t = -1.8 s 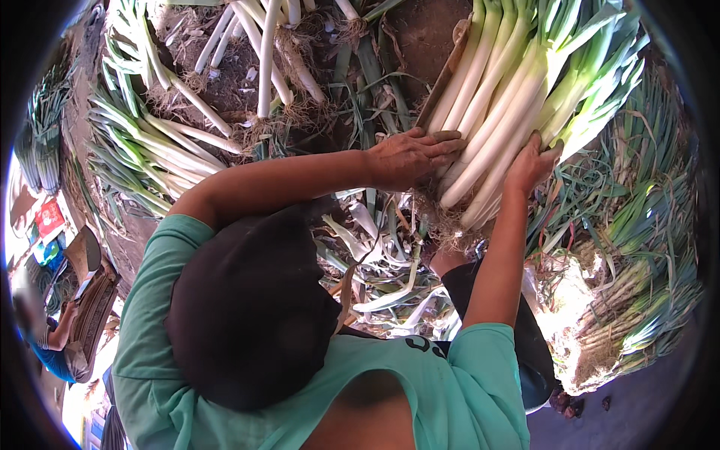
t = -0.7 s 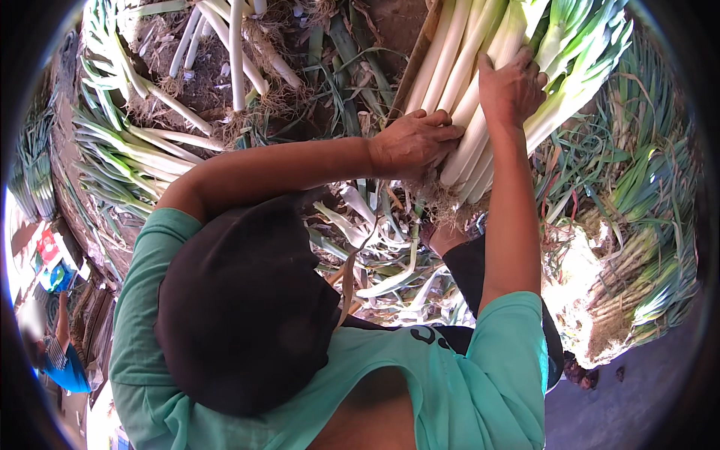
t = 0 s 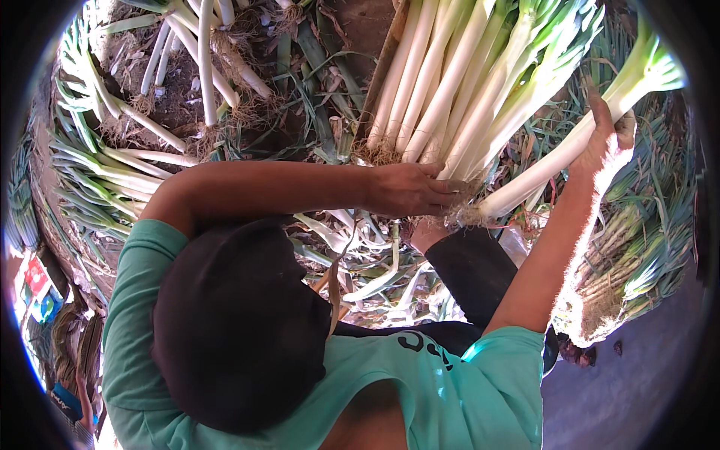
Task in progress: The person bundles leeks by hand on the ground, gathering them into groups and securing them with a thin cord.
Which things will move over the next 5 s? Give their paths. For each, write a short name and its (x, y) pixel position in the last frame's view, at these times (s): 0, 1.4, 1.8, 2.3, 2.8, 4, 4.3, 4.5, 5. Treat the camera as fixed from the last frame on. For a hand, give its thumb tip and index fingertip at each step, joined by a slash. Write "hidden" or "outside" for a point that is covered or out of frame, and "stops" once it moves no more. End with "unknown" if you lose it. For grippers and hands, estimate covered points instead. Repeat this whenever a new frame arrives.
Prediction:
single long white leek: (585, 133) (524, 98) (508, 98) (497, 85) (497, 85) hidden hidden hidden hidden
pair of leeks with roots: (205, 45) (205, 45) (205, 45) (205, 45) (205, 45) (205, 45) (205, 45) (205, 45) (210, 12)
left hand: (423, 204)/(441, 203) (439, 146)/(465, 126) (438, 136)/(459, 110) (408, 189)/(427, 165) (436, 190)/(465, 172) (439, 207)/(452, 196) (336, 61)/(337, 53) (225, 56)/(205, 52) (235, 29)/(230, 42)
right hand: (589, 88)/(605, 89) (512, 99)/(508, 97) (498, 78)/(503, 83) (462, 98)/(496, 108) (486, 58)/(521, 69) (489, 43)/(512, 53) (502, 51)/(519, 41) (492, 46)/(503, 41) (513, 62)/(525, 54)

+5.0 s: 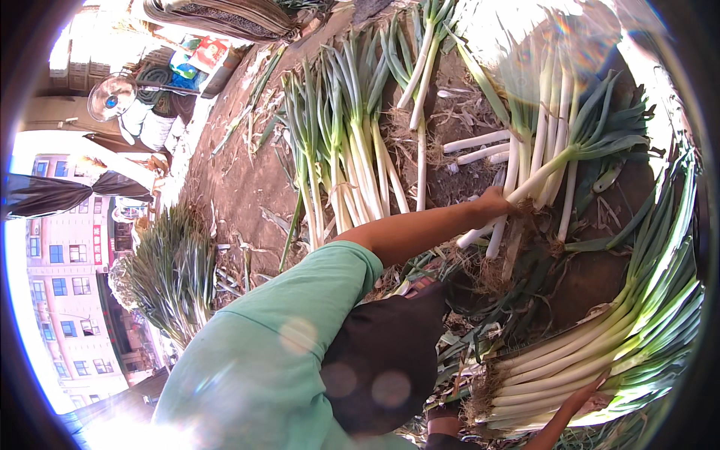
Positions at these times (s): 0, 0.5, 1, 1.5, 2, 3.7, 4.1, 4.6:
pair of leeks with roots: (529, 180) (516, 223) (521, 351) (467, 438) (427, 437) (545, 443) stops
left hand: (524, 209)/(510, 206) (518, 244)/(518, 255) (552, 383)/(528, 363) (476, 430)/(478, 418) (449, 432)/(455, 427) outside outside outside
right hand: (597, 378)/(608, 378) (601, 376)/(615, 382) outside outside/(432, 436) outside/(394, 443) (547, 389)/(565, 393) (545, 403)/(565, 408) (481, 393)/(510, 406)

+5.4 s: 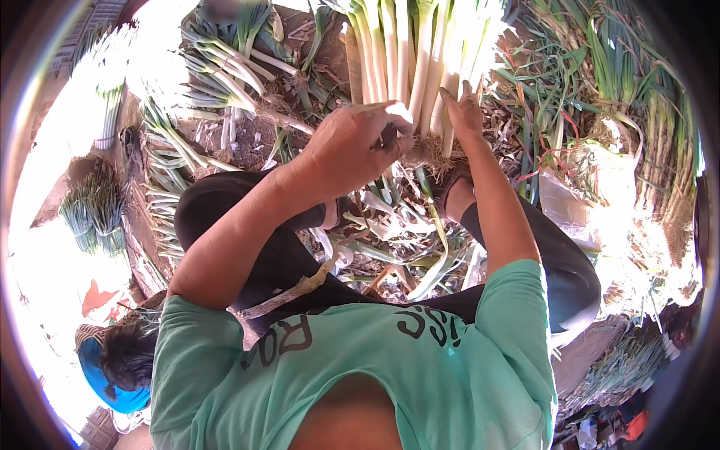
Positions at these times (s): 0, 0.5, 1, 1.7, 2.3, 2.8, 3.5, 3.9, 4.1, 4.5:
bunch of three leeks: hidden hidden (248, 243) (248, 243) (248, 243) (247, 245) (189, 248) (232, 230) (234, 232) (238, 238)
left hand: (404, 144)/(400, 129) (409, 190)/(407, 183) (405, 331)/(400, 310) (317, 264)/(317, 263) (288, 272)/(283, 272) (279, 250)/(285, 254) (215, 252)/(219, 246) (259, 249)/(258, 246) (261, 242)/(262, 252) (256, 246)/(259, 249)
right hand: (441, 88)/(466, 79) (442, 87)/(467, 83) (392, 98)/(394, 95) (208, 221)/(202, 191) (207, 207)/(204, 181) (198, 213)/(194, 190) stops

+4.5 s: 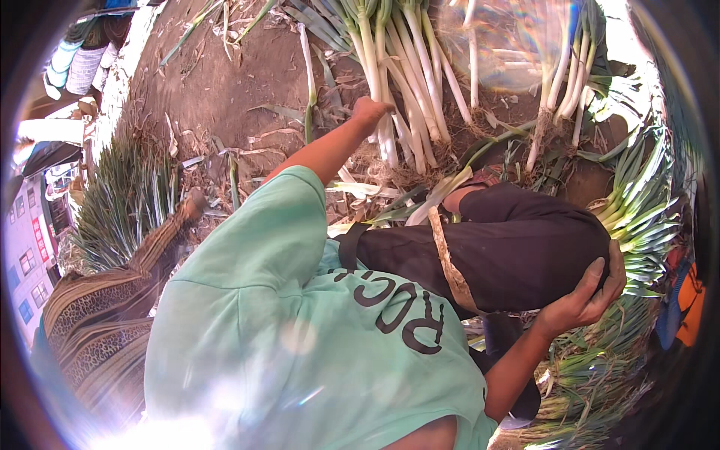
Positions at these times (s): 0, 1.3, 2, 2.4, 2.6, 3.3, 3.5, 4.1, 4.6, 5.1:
bunch of three leeks: (374, 67) (449, 95) (450, 83) (462, 105) (491, 84) (609, 179) (652, 276) (587, 292) stops
left hand: (390, 109)/(382, 110) (468, 127)/(478, 128) (491, 154)/(493, 173) (464, 66)/(475, 80) (504, 44)/(510, 59) (658, 136)/(655, 123) unknown
right hand: (603, 263)/(614, 242) (530, 186)/(529, 170) (467, 191)/(497, 168) (486, 238)/(526, 190) (506, 266)/(559, 204) (527, 306)/(588, 296) (562, 312)/(578, 306) (563, 291)/(559, 287) (571, 295)/(553, 294) (580, 297)/(567, 302)

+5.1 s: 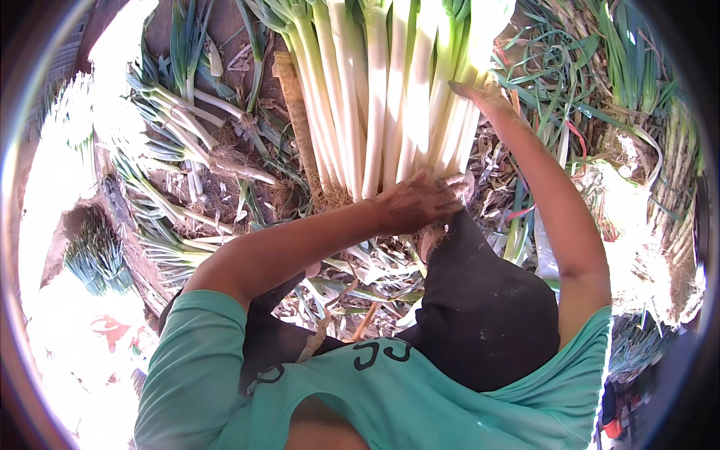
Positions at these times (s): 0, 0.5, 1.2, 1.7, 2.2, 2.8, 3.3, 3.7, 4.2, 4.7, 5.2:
single long white leek: hidden (445, 98) (459, 96) (497, 110) (459, 107) (442, 106) (447, 92) hidden hidden hidden hidden
left hand: (442, 214)/(459, 203) (417, 214)/(436, 192) (418, 209)/(447, 175) (415, 197)/(430, 177) (415, 197)/(429, 179) (411, 200)/(424, 186) (433, 208)/(449, 188) (437, 212)/(447, 190) (435, 204)/(446, 182) (425, 197)/(447, 180) (427, 197)/(450, 180)
right hand: (448, 81)/(482, 84) (412, 82)/(436, 75) (451, 78)/(470, 65) (490, 76)/(502, 62) (466, 80)/(472, 61) (444, 71)/(451, 52) (455, 59)/(464, 60) (426, 42)/(433, 13) (423, 42)/(429, 16) (435, 86)/(449, 87) (479, 58)/(478, 51)

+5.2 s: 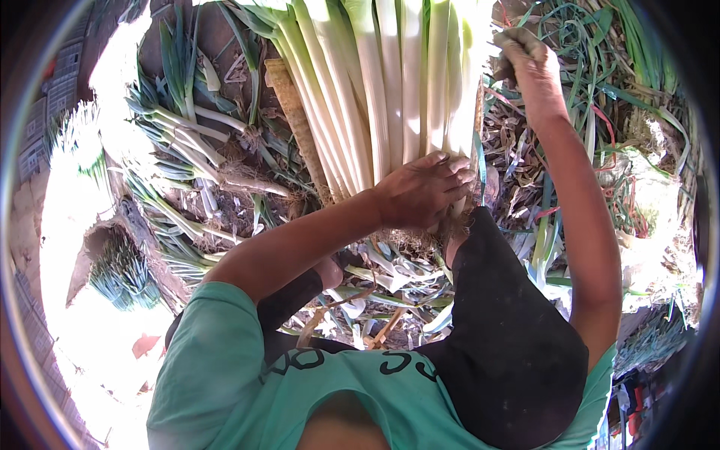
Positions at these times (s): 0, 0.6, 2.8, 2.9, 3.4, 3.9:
left hand: (449, 203)/(473, 183) (445, 205)/(470, 185) (300, 188)/(298, 167) (327, 191)/(330, 174) (299, 138)/(291, 155) (382, 166)/(371, 175)
right hand: (493, 41)/(490, 33) (531, 35)/(524, 41) (404, 108)/(415, 126) (408, 108)/(417, 124) (414, 105)/(424, 124) (408, 136)/(415, 130)

